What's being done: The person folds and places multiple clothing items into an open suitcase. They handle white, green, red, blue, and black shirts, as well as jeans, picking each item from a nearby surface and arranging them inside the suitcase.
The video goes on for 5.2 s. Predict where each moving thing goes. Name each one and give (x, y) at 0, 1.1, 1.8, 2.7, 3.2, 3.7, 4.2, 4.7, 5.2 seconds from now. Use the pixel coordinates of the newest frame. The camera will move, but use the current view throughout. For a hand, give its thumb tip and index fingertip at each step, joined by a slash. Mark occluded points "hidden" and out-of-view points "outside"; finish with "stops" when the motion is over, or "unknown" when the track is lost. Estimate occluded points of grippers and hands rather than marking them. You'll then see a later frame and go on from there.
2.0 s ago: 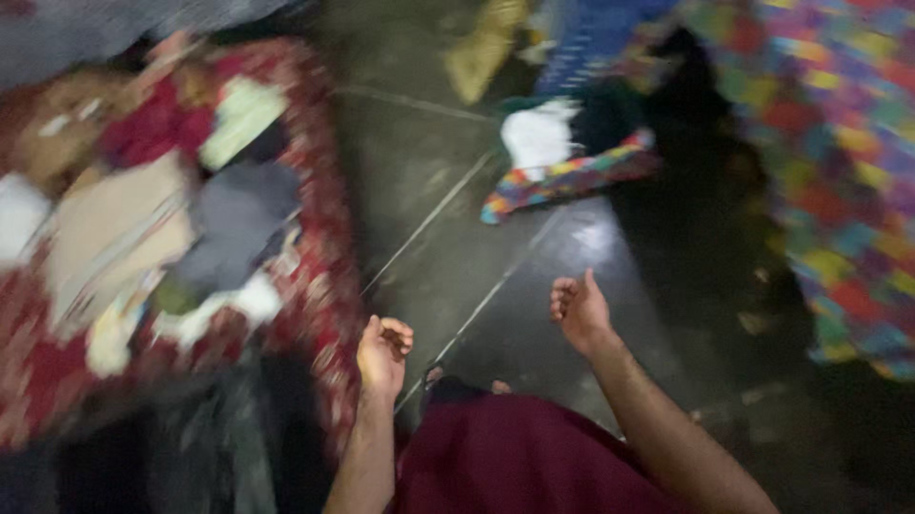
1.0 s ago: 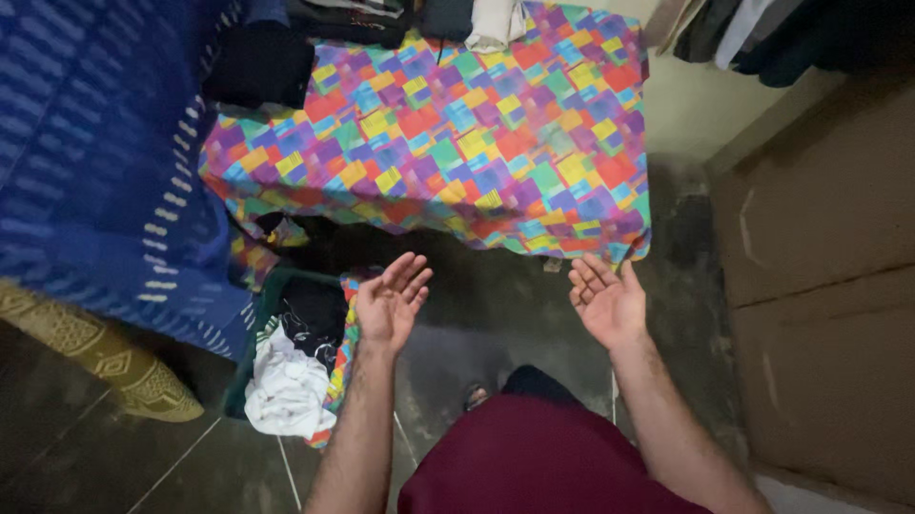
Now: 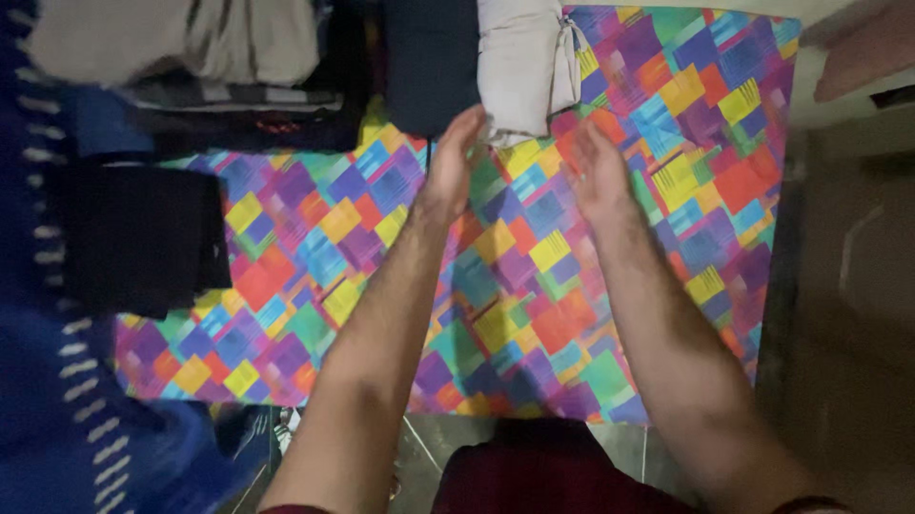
folded off-white garment: (523, 69) (448, 251) outside outside outside outside outside outside outside
left hand: (470, 119)/(481, 107) (440, 282)/(402, 237) outside outside outside outside outside outside outside
right hand: (594, 126)/(583, 122) (467, 260)/(468, 216) outside outside outside outside outside outside outside

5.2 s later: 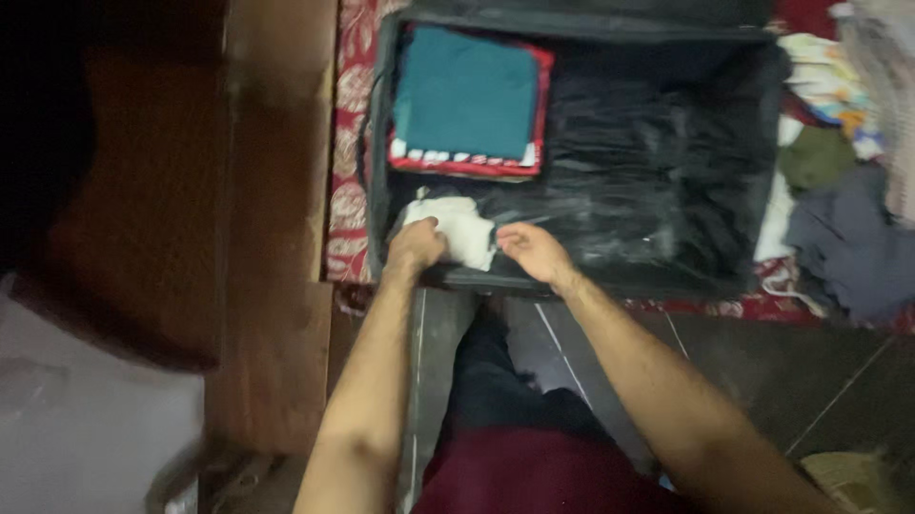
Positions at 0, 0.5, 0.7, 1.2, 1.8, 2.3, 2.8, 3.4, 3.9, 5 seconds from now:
left hand: (438, 236)/(435, 229) (628, 376)/(681, 396) outside outside outside outside outside outside outside outside
right hand: (503, 244)/(496, 233) outside/(781, 508) outside outside outside outside outside outside outside outside

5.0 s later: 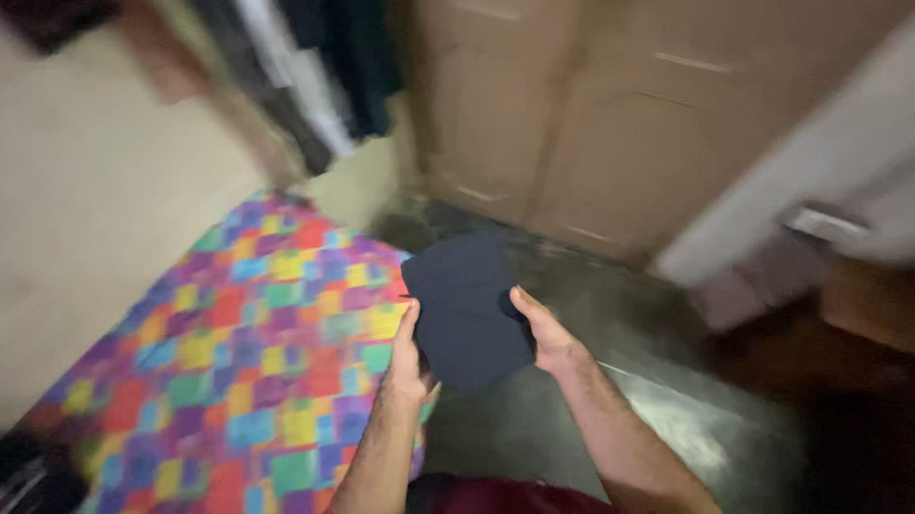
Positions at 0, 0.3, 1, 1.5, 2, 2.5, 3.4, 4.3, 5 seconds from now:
folded dark grey shorts: (467, 311) (651, 319) outside outside outside outside outside outside outside
left hand: (411, 302)/(447, 301) (609, 282)/(640, 302) outside outside outside outside outside outside outside
right hand: (515, 290)/(491, 289) (717, 324)/(667, 311) outside outside outside outside outside outside outside

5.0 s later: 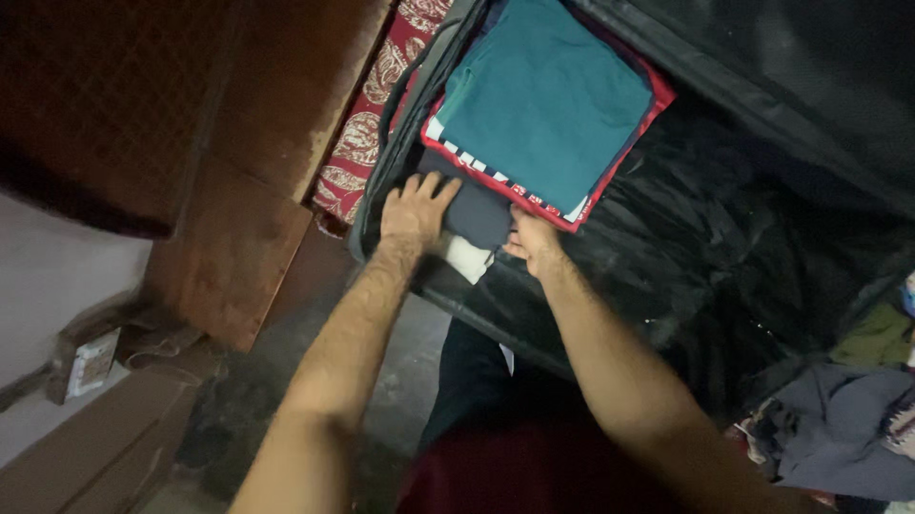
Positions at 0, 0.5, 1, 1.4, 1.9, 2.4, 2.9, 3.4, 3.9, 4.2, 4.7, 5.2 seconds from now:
left hand: (446, 223)/(460, 179) (453, 218)/(457, 204) (445, 191)/(465, 164) (436, 184)/(457, 156) (440, 227)/(457, 205) (428, 231)/(439, 203) (445, 259)/(450, 230) (477, 310)/(533, 305) outside outside outside outside
right hand: (514, 205)/(511, 208) (467, 255)/(487, 199) (483, 224)/(516, 183) (482, 232)/(504, 181) (485, 256)/(465, 221) (494, 259)/(482, 230) (502, 292)/(512, 252) (696, 511)/(688, 466) outside outside outside outside

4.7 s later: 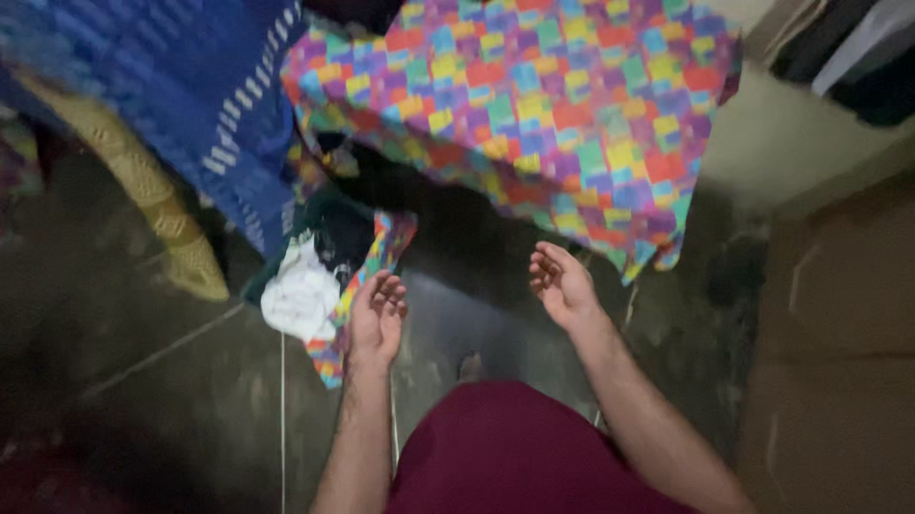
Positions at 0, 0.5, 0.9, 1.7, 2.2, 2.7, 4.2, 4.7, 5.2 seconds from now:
folded black garment: hidden outside outside outside outside outside (341, 102) (246, 424) outside
left hand: (371, 282)/(383, 276) (394, 133)/(404, 131) (401, 80)/(409, 79) (349, 12)/(329, 31) (356, 4)/(337, 21) outside (293, 118)/(299, 124) (266, 442)/(204, 482) outside
right hand: (552, 250)/(543, 246) (547, 134)/(539, 136) (527, 46)/(520, 50) (481, 14)/(476, 18) outside (459, 2)/(454, 8) (340, 91)/(337, 126) (203, 358)/(207, 407) outside

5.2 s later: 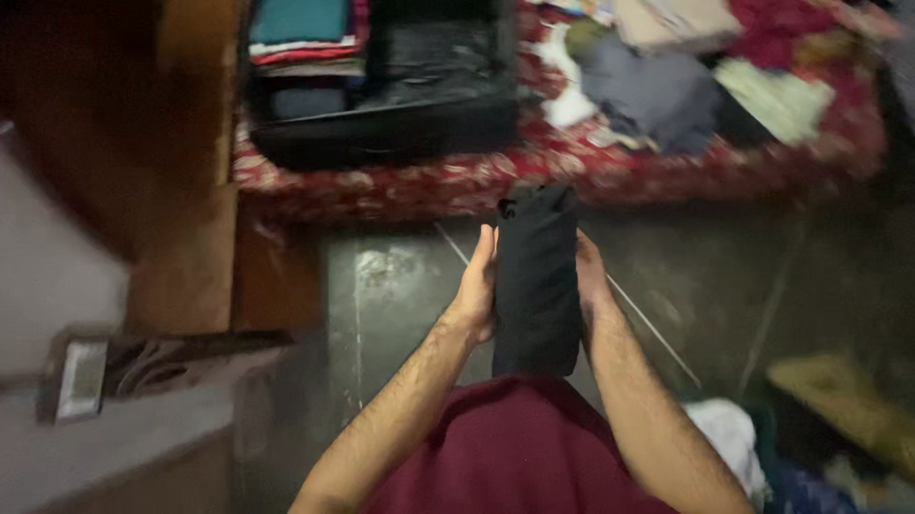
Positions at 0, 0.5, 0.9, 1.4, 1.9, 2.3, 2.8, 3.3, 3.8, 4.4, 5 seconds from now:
folded black garment: (538, 281) (423, 111) (369, 60) (343, 27) (382, 41) (405, 30) (393, 43) (391, 48) stops
left hand: (484, 228)/(534, 226) (366, 89)/(405, 67) (343, 90)/(368, 68) (325, 48)/(349, 37) (353, 65)/(378, 66) (372, 46)/(384, 58) (391, 48)/(377, 66) (399, 68)/(384, 77) (386, 60)/(380, 70) (336, 18)/(366, 28) (423, 21)/(451, 45)
right hand: (552, 238)/(542, 228) (445, 61)/(428, 77) (386, 86)/(390, 21) (352, 44)/(361, 9) (391, 58)/(406, 34) (403, 54)/(429, 44) (405, 40)/(418, 53) (388, 33)/(408, 39) (415, 30)/(411, 50) (429, 10)/(410, 37) (564, 146)/(546, 135)

